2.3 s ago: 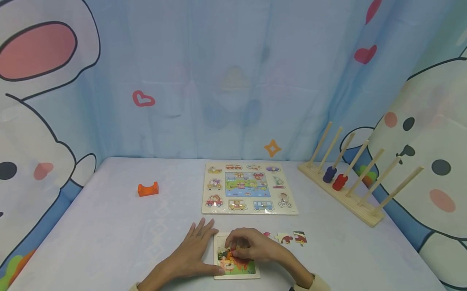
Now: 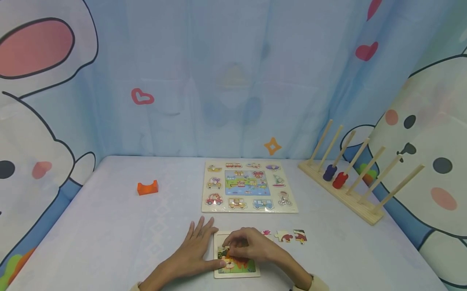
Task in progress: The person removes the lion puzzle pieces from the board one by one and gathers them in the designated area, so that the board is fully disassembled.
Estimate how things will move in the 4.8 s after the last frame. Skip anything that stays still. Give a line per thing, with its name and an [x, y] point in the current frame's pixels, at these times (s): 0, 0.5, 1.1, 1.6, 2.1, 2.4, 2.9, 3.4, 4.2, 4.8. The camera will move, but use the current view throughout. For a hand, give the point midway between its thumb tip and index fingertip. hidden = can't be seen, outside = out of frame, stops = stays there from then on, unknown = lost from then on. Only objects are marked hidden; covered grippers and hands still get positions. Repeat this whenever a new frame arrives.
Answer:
green and orange foliage puzzle piece: [223, 251] [223, 252] [223, 252] [223, 253] [223, 253] [223, 253] [224, 252] [224, 251] [226, 246] [250, 231]
right hand: [239, 246] [239, 248] [238, 245] [238, 246] [239, 248] [240, 246] [240, 243] [241, 242] [243, 237] [265, 223]

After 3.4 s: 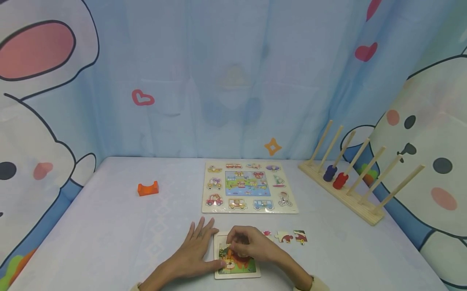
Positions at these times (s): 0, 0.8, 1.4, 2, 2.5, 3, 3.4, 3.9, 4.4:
green and orange foliage puzzle piece: [225, 251] [227, 247] [250, 232] [272, 251] [272, 257] stops
right hand: [241, 243] [243, 237] [266, 224] [286, 241] [283, 245] [284, 245] [285, 251] [284, 252] [276, 244]

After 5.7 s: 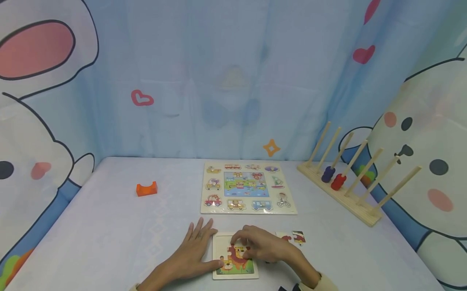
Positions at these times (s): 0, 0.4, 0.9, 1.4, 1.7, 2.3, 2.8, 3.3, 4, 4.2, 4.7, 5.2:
brown lion mane puzzle piece: [233, 252] [234, 252] [234, 252] [235, 251] [235, 251] [236, 251] [236, 250] [239, 244] [284, 251] [289, 256] stops
right hand: [249, 247] [249, 246] [249, 245] [247, 245] [247, 245] [249, 244] [250, 241] [254, 234] [296, 239] [298, 242] stops

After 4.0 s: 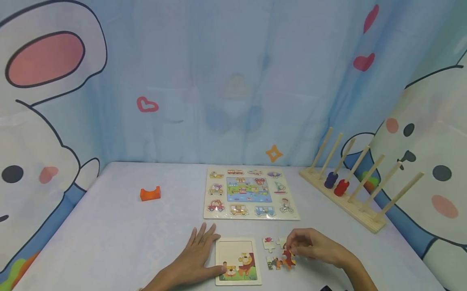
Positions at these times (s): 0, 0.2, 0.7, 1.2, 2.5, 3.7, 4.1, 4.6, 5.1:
right hand: [299, 245] [302, 249] [300, 248] [300, 249] [257, 256] [257, 257] [257, 256] [259, 253] [265, 246]

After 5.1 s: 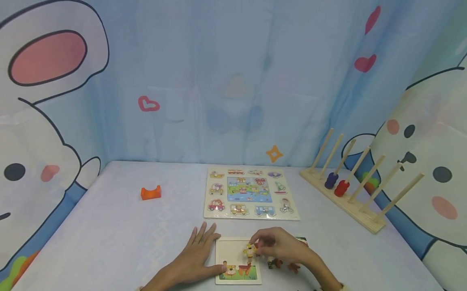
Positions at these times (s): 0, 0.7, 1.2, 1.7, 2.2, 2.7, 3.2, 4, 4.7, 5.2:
lion face puzzle piece: [250, 251] [300, 250] [308, 259] stops
right hand: [265, 245] [311, 244] [320, 251] [320, 254] [322, 254] [313, 241] [257, 245] [241, 260] stops

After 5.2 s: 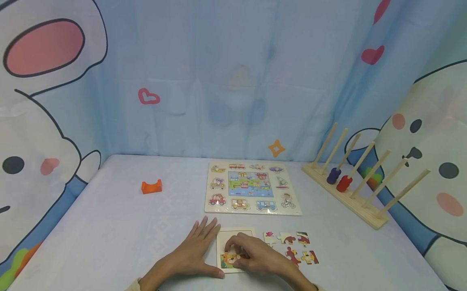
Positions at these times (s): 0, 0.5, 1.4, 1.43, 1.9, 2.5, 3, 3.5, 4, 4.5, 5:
orange lion cub puzzle piece: [228, 259] [228, 260] [229, 259] [229, 259] [229, 259] [232, 258] [236, 254] [236, 257] [246, 248] [275, 259] [280, 277]
right hand: [242, 254] [242, 253] [243, 251] [243, 251] [244, 250] [245, 246] [247, 244] [246, 246] [259, 238] [286, 247] [291, 263]

